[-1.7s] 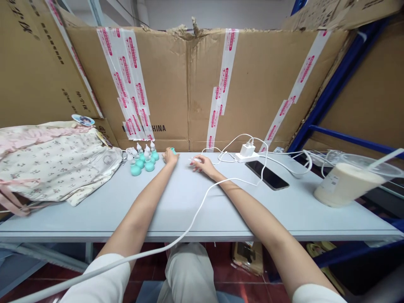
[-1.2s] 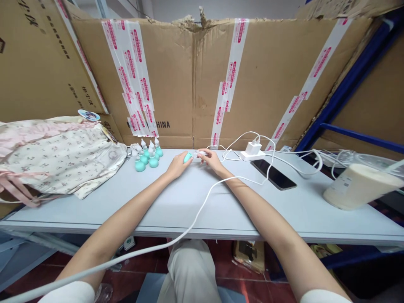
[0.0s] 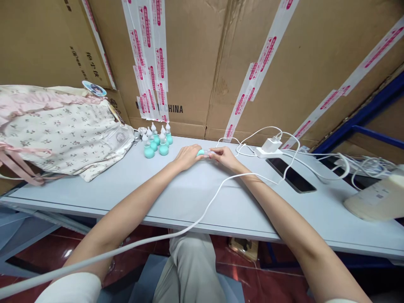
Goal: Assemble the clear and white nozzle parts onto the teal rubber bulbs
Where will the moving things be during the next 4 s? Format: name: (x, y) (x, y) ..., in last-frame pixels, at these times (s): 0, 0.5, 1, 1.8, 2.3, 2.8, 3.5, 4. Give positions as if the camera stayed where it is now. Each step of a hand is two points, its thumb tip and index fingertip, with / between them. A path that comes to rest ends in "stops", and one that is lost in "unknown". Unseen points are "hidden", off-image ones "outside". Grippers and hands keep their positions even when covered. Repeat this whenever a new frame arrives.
teal rubber bulb: (201, 152) (202, 156) (206, 148) (209, 161) (216, 151) (213, 153) (172, 141) (170, 142)
clear and white nozzle: (208, 153) (209, 156) (204, 134) (194, 149) (198, 146) (197, 146) (173, 130) (173, 131)
right hand: (208, 154)/(209, 159) (207, 157)/(207, 161) (203, 152)/(200, 144) (204, 164)/(202, 161) (209, 155)/(206, 152) (206, 155)/(204, 153) (172, 140)/(174, 138) (172, 141)/(175, 141)

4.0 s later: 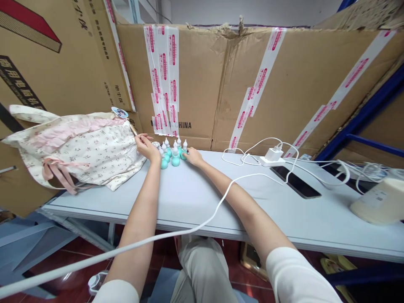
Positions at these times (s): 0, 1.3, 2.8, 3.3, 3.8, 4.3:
teal rubber bulb: (183, 154) (185, 156) hidden hidden (207, 162) (204, 160)
clear and white nozzle: (185, 145) (185, 145) hidden (205, 153) (213, 163) (200, 153)
left hand: (141, 137)/(147, 137) (171, 134)/(175, 135) (190, 144)/(191, 143) (205, 156)/(202, 146) (211, 164)/(206, 165) (200, 159)/(201, 152)
right hand: (183, 153)/(185, 153) (206, 160)/(207, 157) (191, 147)/(185, 141) (204, 152)/(204, 150) (213, 160)/(212, 160) (218, 159)/(213, 156)

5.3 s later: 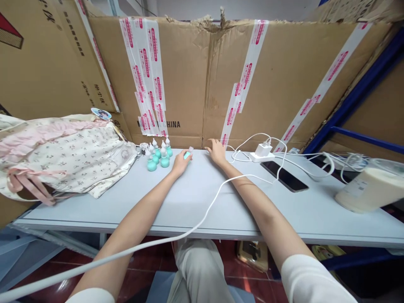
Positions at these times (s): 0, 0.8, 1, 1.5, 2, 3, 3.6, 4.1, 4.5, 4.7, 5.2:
teal rubber bulb: (187, 155) (191, 162) (189, 161) (190, 161) (191, 161) (175, 149) (184, 154) (189, 155) (183, 152) (184, 144) (182, 148)
clear and white nozzle: (191, 150) hidden hidden hidden (197, 158) (176, 141) (187, 150) (194, 151) (209, 133) (200, 148) (189, 149)
left hand: (191, 155)/(191, 153) (195, 163)/(196, 163) (193, 163)/(192, 161) (192, 163)/(191, 161) (196, 162)/(197, 163) (180, 145)/(179, 144) (190, 155)/(188, 153) (194, 155)/(192, 155) (188, 153)/(186, 154) (187, 146)/(184, 142) (185, 151)/(183, 146)
right hand: (206, 149)/(207, 143) (196, 158)/(197, 158) (196, 158)/(196, 159) (204, 150)/(203, 151) (196, 157)/(197, 158) (192, 153)/(192, 153) (187, 152)/(189, 151) (192, 151)/(193, 151) (205, 137)/(205, 135) (198, 150)/(198, 147) (189, 150)/(189, 147)

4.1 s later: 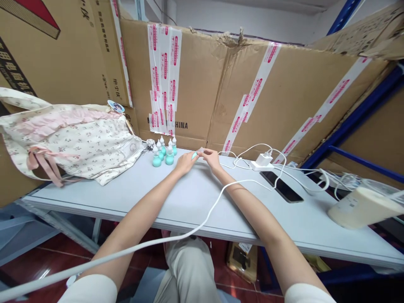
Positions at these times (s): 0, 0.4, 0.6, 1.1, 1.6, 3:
teal rubber bulb: (194, 156) (189, 151) (190, 144) (187, 148) stops
clear and white nozzle: (200, 151) (217, 137) (204, 150) (194, 150) stops
left hand: (199, 156)/(197, 156) (193, 153)/(190, 154) (192, 147)/(190, 143) (189, 151)/(188, 147) (192, 153)/(188, 147) (194, 154)/(193, 150)
right hand: (197, 152)/(198, 152) (212, 140)/(212, 138) (203, 152)/(203, 149) (193, 151)/(194, 148) (193, 155)/(193, 151) (195, 150)/(193, 149)

